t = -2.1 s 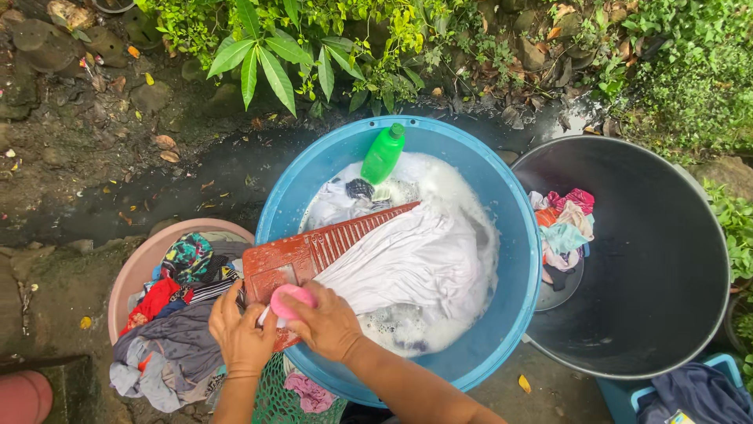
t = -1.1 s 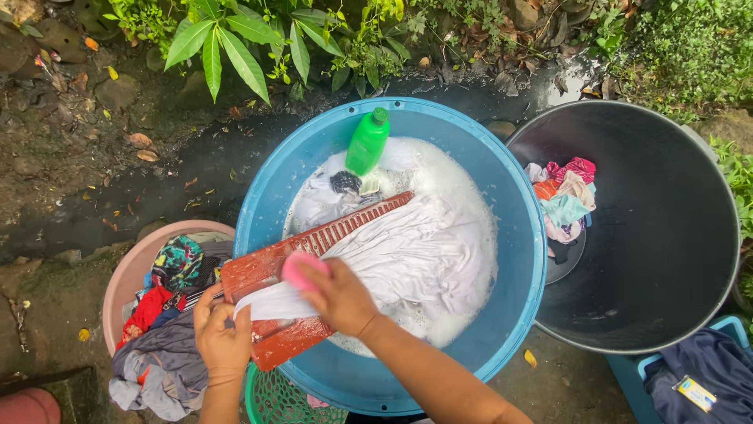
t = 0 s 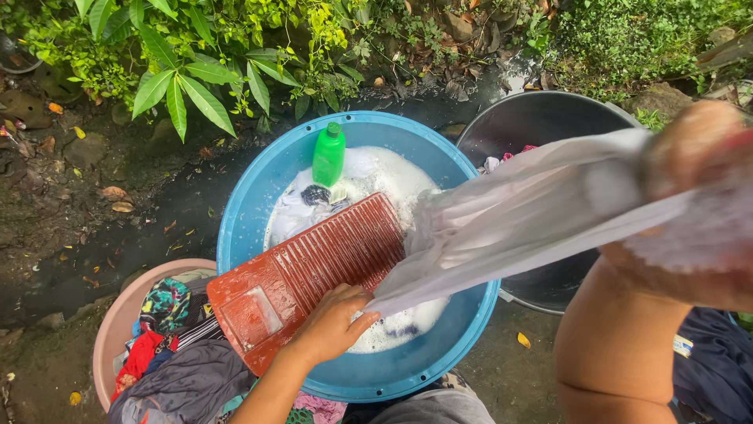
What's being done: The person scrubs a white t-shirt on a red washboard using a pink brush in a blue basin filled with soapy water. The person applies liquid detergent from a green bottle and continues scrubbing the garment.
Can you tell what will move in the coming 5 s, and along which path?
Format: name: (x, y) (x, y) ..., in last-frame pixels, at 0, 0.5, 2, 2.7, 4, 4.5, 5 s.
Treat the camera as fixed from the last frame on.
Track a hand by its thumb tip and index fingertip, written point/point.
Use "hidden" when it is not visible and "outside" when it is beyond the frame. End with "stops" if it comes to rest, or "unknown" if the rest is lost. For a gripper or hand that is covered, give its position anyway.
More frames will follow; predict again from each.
white t-shirt: (529, 212) (345, 269) (364, 254) (324, 282) (341, 282) (337, 274) (313, 288)
pink scrub brush: (694, 224) (362, 218) (430, 217) (392, 185) (415, 196) (244, 317) (387, 214)
left hand: (371, 317)/(367, 303) (276, 333)/(264, 327) (266, 326)/(253, 327) (199, 315)/(236, 286) (307, 307)/(306, 301) (263, 327)/(244, 309) (268, 324)/(259, 325)
right hand: (582, 233)/(585, 126) (355, 236)/(362, 205) (422, 229)/(435, 212) (386, 219)/(387, 169) (398, 219)/(414, 177) (248, 342)/(236, 309) (369, 220)/(374, 201)

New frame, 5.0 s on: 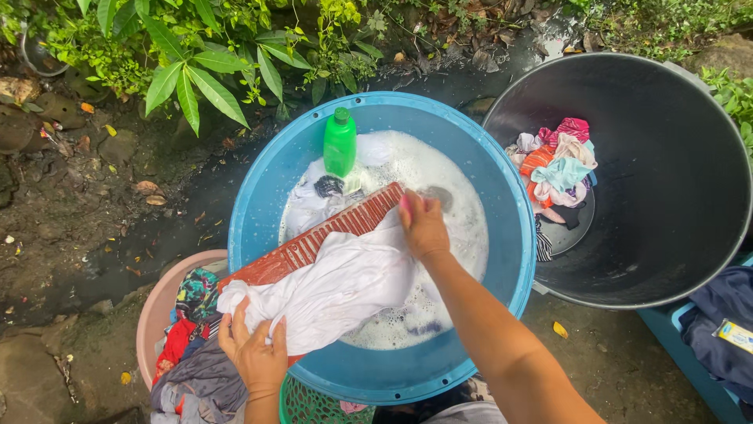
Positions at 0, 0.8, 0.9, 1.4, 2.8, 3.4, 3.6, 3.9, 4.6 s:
white t-shirt: (329, 286) (362, 259) (331, 277) (343, 274) (333, 275) (330, 291) (318, 295) (327, 288) (349, 269)
pink scrub brush: (406, 207) (306, 282) (368, 219) (441, 236) (416, 235) (349, 217) (330, 261) (353, 228) (452, 227)
left hand: (284, 323)/(276, 324) (283, 328)/(274, 329) (284, 326)/(273, 328) (351, 256)/(343, 249) (287, 285)/(281, 283) (271, 332)/(267, 336) (268, 332)/(264, 334) (270, 331)/(264, 335) (324, 265)/(316, 255)
right hand: (386, 214)/(391, 193) (311, 284)/(303, 257) (364, 239)/(366, 216) (432, 249)/(453, 223) (403, 252)/(417, 230) (336, 241)/(342, 213) (339, 271)/(332, 244) (351, 252)/(354, 224) (445, 227)/(461, 213)

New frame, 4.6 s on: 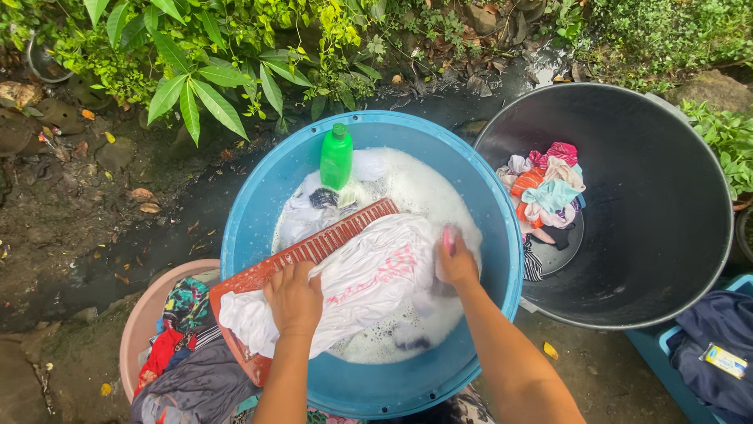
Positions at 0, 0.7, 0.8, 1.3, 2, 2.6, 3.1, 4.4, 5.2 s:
white t-shirt: (347, 280) (329, 303) (329, 302) (327, 301) (325, 299) (362, 269) (365, 249) (330, 286) (345, 271)
pink scrub brush: (448, 241) (372, 223) (376, 214) (366, 251) (448, 275) (460, 241) (498, 261) (355, 201) (408, 253)
left hand: (322, 276)/(315, 266) (271, 319)/(264, 331) (273, 317)/(266, 329) (275, 314)/(267, 325) (383, 288)/(370, 274) (339, 204)/(334, 193) (292, 261)/(279, 199) (288, 302)/(289, 299) (290, 298)/(292, 294)
right hand: (441, 241)/(457, 228) (360, 238)/(366, 208) (357, 234)/(365, 203) (354, 274)/(360, 243) (449, 262)/(449, 250) (464, 235)/(452, 223) (498, 269)/(482, 227) (341, 223)/(343, 204) (402, 272)/(401, 250)

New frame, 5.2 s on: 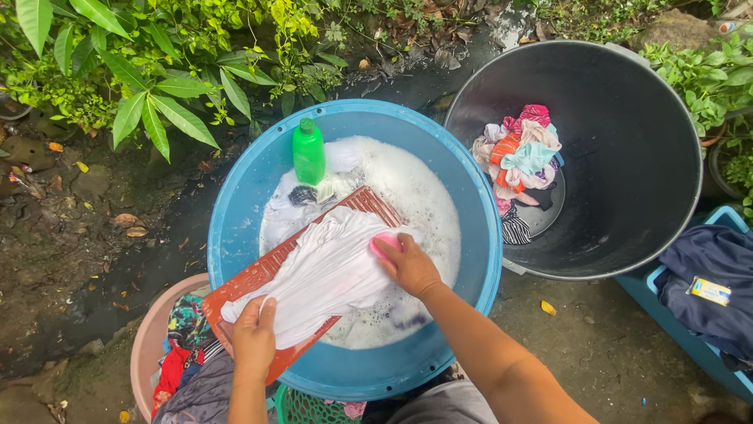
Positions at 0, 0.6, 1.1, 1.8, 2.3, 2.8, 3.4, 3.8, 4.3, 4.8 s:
white t-shirt: (324, 271) (343, 269) (329, 265) (285, 296) (306, 279) (252, 323) (336, 256) (306, 286) (304, 296) (312, 277)
pink scrub brush: (384, 246) (431, 237) (283, 296) (345, 253) (370, 264) (527, 139) (236, 313) (405, 197) (415, 203) (421, 200)
left hand: (272, 304)/(274, 301) (324, 267)/(329, 258) (260, 316)/(267, 305) (196, 321)/(205, 305) (268, 298)/(273, 278) outside/(18, 364) (224, 323)/(224, 312) (213, 353)/(210, 342) (189, 358)/(176, 336) (297, 295)/(293, 293)
right hand: (380, 264)/(376, 244) (422, 239)/(430, 215) (290, 314)/(292, 278) (347, 261)/(348, 243) (362, 267)/(373, 237) (513, 156)/(482, 141) (264, 311)/(252, 287) (387, 208)/(393, 190) (409, 202)/(414, 188) (415, 222)/(413, 190)

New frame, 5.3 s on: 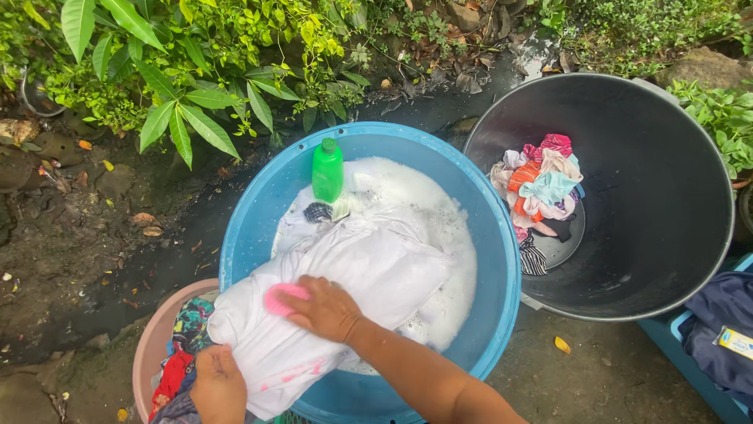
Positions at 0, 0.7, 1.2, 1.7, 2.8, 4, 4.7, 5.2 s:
white t-shirt: (347, 289) (327, 301) (332, 295) (343, 287) (328, 298) (328, 287) (319, 297) (320, 295)
pink scrub brush: (284, 298) (418, 235) (418, 255) (268, 288) (362, 259) (324, 294) (372, 207) (349, 236)
left hand: (228, 346)/(222, 349) (225, 350)/(218, 355) (304, 355)/(298, 342) (242, 334)/(232, 333) (250, 336)/(242, 336) (248, 337)/(240, 337) stops
right hand: (292, 310)/(281, 285) (404, 251)/(404, 234) (410, 266)/(419, 239) (277, 311)/(276, 274) (360, 284)/(363, 264) (330, 312)/(322, 288) (370, 221)/(370, 206) (433, 231)/(447, 214)

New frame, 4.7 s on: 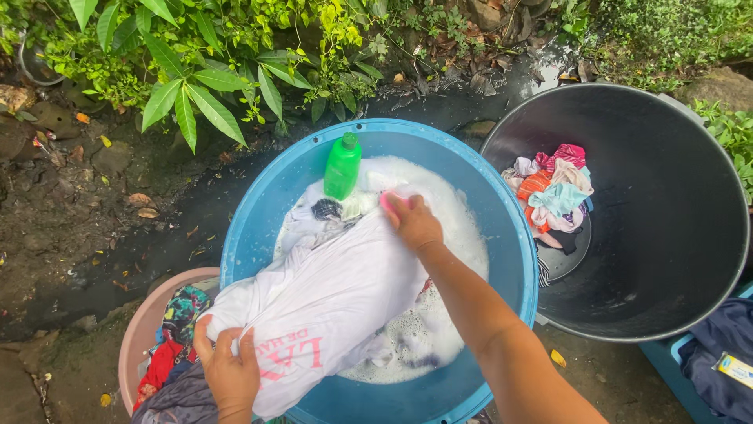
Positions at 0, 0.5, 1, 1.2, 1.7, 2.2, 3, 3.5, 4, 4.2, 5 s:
white t-shirt: (329, 294) (331, 292) (326, 293) (335, 293) (339, 297) (328, 291) (352, 287) (370, 274) (334, 303) (326, 299) (365, 297)
pink scrub brush: (389, 205) (364, 234) (334, 268) (432, 210) (438, 239) (383, 354) (409, 351) (308, 272) (364, 238) (345, 296) (500, 270)
left hand: (252, 331)/(242, 331) (253, 332)/(244, 333) (255, 330)/(247, 330) (260, 329)/(251, 329) (257, 329)/(249, 331) (304, 380)/(298, 363) (324, 361)/(318, 348) (296, 342)/(280, 340) (280, 363)/(267, 363) (231, 365)/(217, 364) (298, 356)/(291, 335)
right hand: (386, 219)/(387, 204) (449, 235)/(464, 218) (338, 283)/(327, 258) (414, 218)/(423, 198) (426, 249)/(433, 233) (370, 352)/(360, 334) (400, 349)/(386, 322) (300, 291)/(317, 247) (357, 251)/(365, 226) (344, 312)/(336, 288) (484, 261)/(492, 229)

